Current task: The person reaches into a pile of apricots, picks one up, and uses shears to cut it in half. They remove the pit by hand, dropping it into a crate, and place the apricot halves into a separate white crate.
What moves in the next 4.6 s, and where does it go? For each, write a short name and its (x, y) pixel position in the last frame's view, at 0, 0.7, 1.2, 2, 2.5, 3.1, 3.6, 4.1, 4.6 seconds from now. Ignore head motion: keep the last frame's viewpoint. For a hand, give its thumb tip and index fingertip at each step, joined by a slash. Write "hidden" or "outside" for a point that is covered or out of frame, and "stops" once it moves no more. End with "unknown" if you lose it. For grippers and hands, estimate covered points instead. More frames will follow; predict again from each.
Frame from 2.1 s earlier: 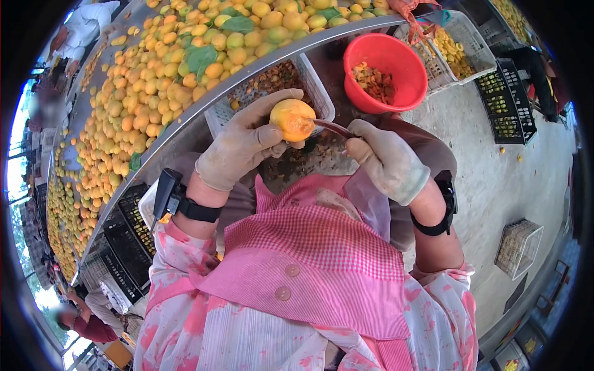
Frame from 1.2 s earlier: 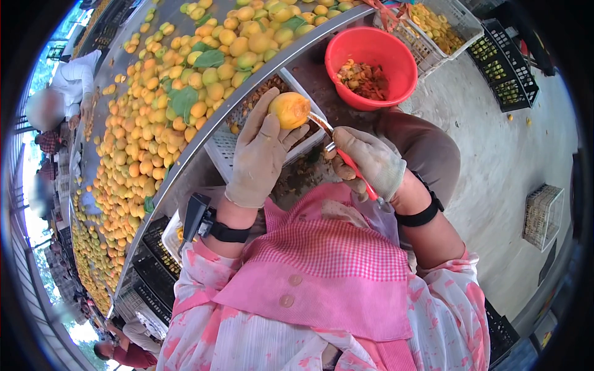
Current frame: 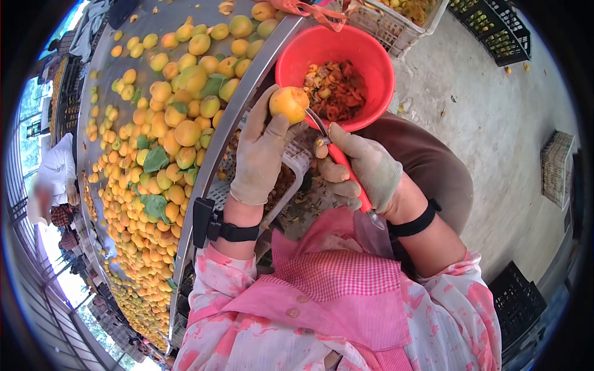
red-handled curved cutting tool: (332, 148) (342, 123) (342, 115) (368, 116) (329, 174) (273, 261) (257, 292) (234, 320) (228, 328)
blemished orange apricot: (289, 105) (304, 83) (304, 79) (278, 117) (209, 240) (213, 296) (210, 308) (197, 321) (192, 324)
left hand: (288, 117)/(281, 92) (316, 102)/(294, 74) (317, 97)/(295, 66) (259, 122)/(276, 106) (200, 251)/(204, 221) (214, 309)/(202, 279) (217, 321)/(201, 290) (195, 335)/(189, 301) (187, 337)/(189, 306)
right hand: (337, 125)/(322, 152) (346, 101)/(334, 120) (345, 97)/(336, 111) (379, 95)/(351, 113) (312, 194)/(324, 140) (265, 276)/(257, 240) (253, 304)/(241, 269) (233, 333)/(220, 298) (228, 341)/(214, 307)

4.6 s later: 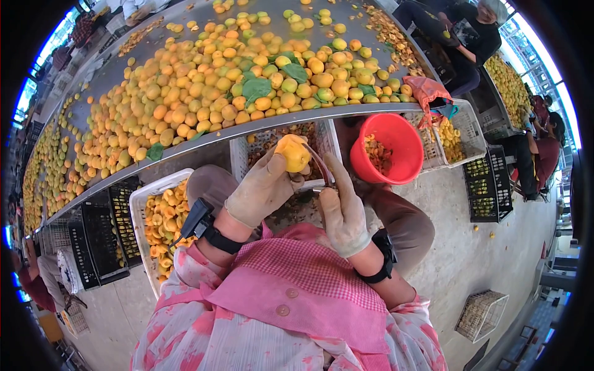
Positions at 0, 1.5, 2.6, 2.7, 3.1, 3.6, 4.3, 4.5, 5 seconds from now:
red-handled curved cutting tool: (328, 184) (340, 181) (337, 189) (338, 191) (343, 199) (347, 200) (339, 184) (333, 182) hidden
blemished orange apricot: (292, 153) (319, 164) (301, 164) (299, 165) (297, 169) (304, 172) (321, 166) (316, 165) (305, 161)
left hand: (273, 156)/(304, 142) (326, 180)/(321, 143) (306, 182)/(311, 143) (307, 186)/(309, 144) (301, 196)/(308, 147) (303, 198)/(317, 149) (318, 167)/(328, 148) (320, 167)/(328, 152) (313, 167)/(316, 151)
right hand: (325, 191)/(331, 160) (353, 159)/(340, 194) (331, 202)/(340, 164) (332, 204)/(342, 166) (333, 210)/(346, 169) (335, 212)/(349, 168) (329, 194)/(347, 154) (324, 193)/(342, 153) (315, 185)/(327, 150)

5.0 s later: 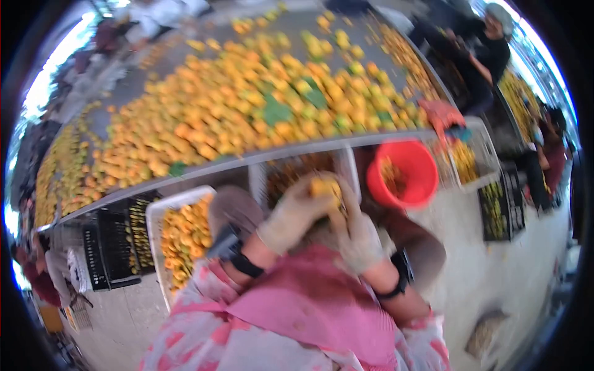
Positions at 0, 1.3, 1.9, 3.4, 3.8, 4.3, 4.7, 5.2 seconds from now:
red-handled curved cutting tool: hidden hidden hidden (327, 202) (324, 201) (332, 215) (333, 223) (341, 234)
blemished orange apricot: (325, 190) (309, 190) (302, 183) (318, 187) (316, 186) (319, 200) (320, 209) (328, 223)
left hand: (332, 197)/(335, 181) (308, 184)/(317, 176) (302, 174)/(311, 171) (305, 175)/(323, 181) (315, 186)/(320, 180) (325, 199)/(324, 193) (332, 221)/(322, 202) (327, 234)/(317, 215)
right hand: (333, 213)/(345, 179) (315, 210)/(326, 172) (311, 209)/(320, 176) (318, 210)/(337, 178) (316, 209)/(335, 176) (315, 216)/(323, 178) (316, 231)/(315, 191) (318, 249)/(314, 209)

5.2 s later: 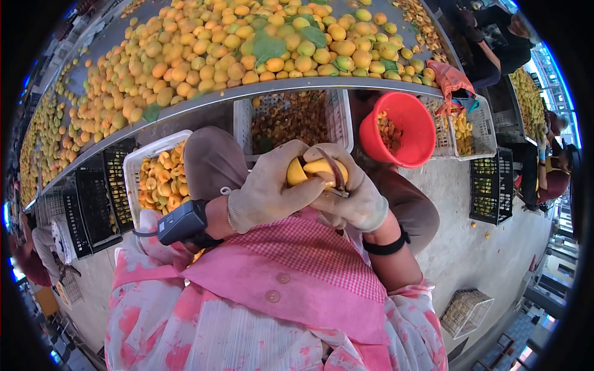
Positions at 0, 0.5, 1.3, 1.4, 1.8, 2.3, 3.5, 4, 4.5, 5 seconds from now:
red-handled curved cutting tool: (341, 187) (340, 171) (302, 167) (300, 168) (300, 167) (337, 170) (414, 136) (400, 125) (356, 158) (343, 145)
blemished orange apricot: (325, 173) (324, 148) (286, 148) (282, 148) (281, 146) (298, 139) (332, 162) (329, 168) (324, 150) (315, 151)
orange apricot half: (296, 173) (190, 116) hidden hidden hidden hidden hidden hidden hidden hidden
left hand: (323, 186)/(312, 162) (200, 125)/(197, 111) (177, 200)/(174, 195) (180, 198)/(178, 191) (208, 149)/(215, 132) (299, 138)/(305, 131) (351, 185)/(339, 158) (346, 188)/(336, 165) (333, 158)/(326, 150) (293, 130)/(308, 143)
right hand: (311, 204)/(308, 154) (324, 168)/(319, 129) (288, 160)/(281, 135) (284, 161)/(277, 135) (284, 164)/(275, 127) (323, 174)/(317, 163) (378, 128)/(378, 152) (393, 107)/(379, 133) (344, 145)/(327, 142) (323, 149)/(318, 139)

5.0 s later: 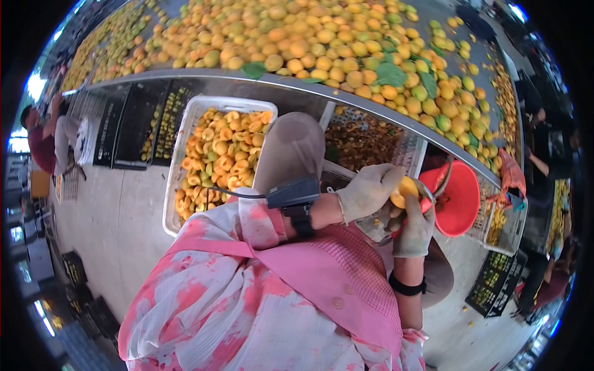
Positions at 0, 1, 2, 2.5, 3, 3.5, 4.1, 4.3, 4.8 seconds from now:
red-handled curved cutting tool: (428, 198) (397, 187) (433, 213) (449, 217) (461, 216) (453, 205) (453, 207) (456, 212) (483, 249)
yellow apricot: (438, 103) (438, 103) (438, 103) (433, 103) (427, 97) (408, 160) (393, 175) (390, 178) (394, 174)
left hand: (400, 167)/(402, 182) (213, 167)/(211, 163) (417, 135)/(413, 120) (461, 118)/(461, 104) (468, 109)/(462, 108) (457, 169)/(458, 168) (445, 192)/(441, 176) (443, 199)/(439, 182) (441, 197)/(444, 181)
right hand: (412, 193)/(409, 182) (384, 180)/(378, 166) (430, 204)/(422, 194) (453, 215)/(441, 213) (466, 214)/(453, 205) (462, 210)/(454, 186) (461, 211)/(454, 182) (454, 215)/(463, 186) (475, 229)/(491, 214)

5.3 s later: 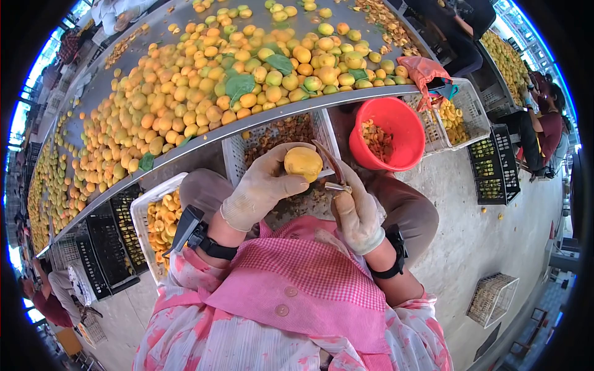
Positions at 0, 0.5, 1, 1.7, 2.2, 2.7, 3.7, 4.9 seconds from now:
red-handled curved cutting tool: (343, 187) (334, 191) (335, 198) (339, 199) (339, 190) (332, 186) (328, 195) (327, 203)
yellow apricot: (303, 164) (301, 169) (311, 181) (314, 176) (311, 164) (304, 167) (295, 170) (295, 180)
left hand: (302, 181)/(310, 148) (304, 186)/(310, 152) (315, 197)/(323, 165) (319, 197)/(319, 163) (314, 184)/(315, 144) (309, 184)/(310, 149) (308, 192)/(298, 155) (303, 204)/(297, 157)
right hand: (340, 193)/(336, 163) (327, 198)/(329, 163) (325, 206)/(332, 168) (322, 208)/(333, 164) (323, 201)/(336, 155) (316, 197)/(328, 151) (310, 205)/(321, 154) (303, 212)/(315, 164)

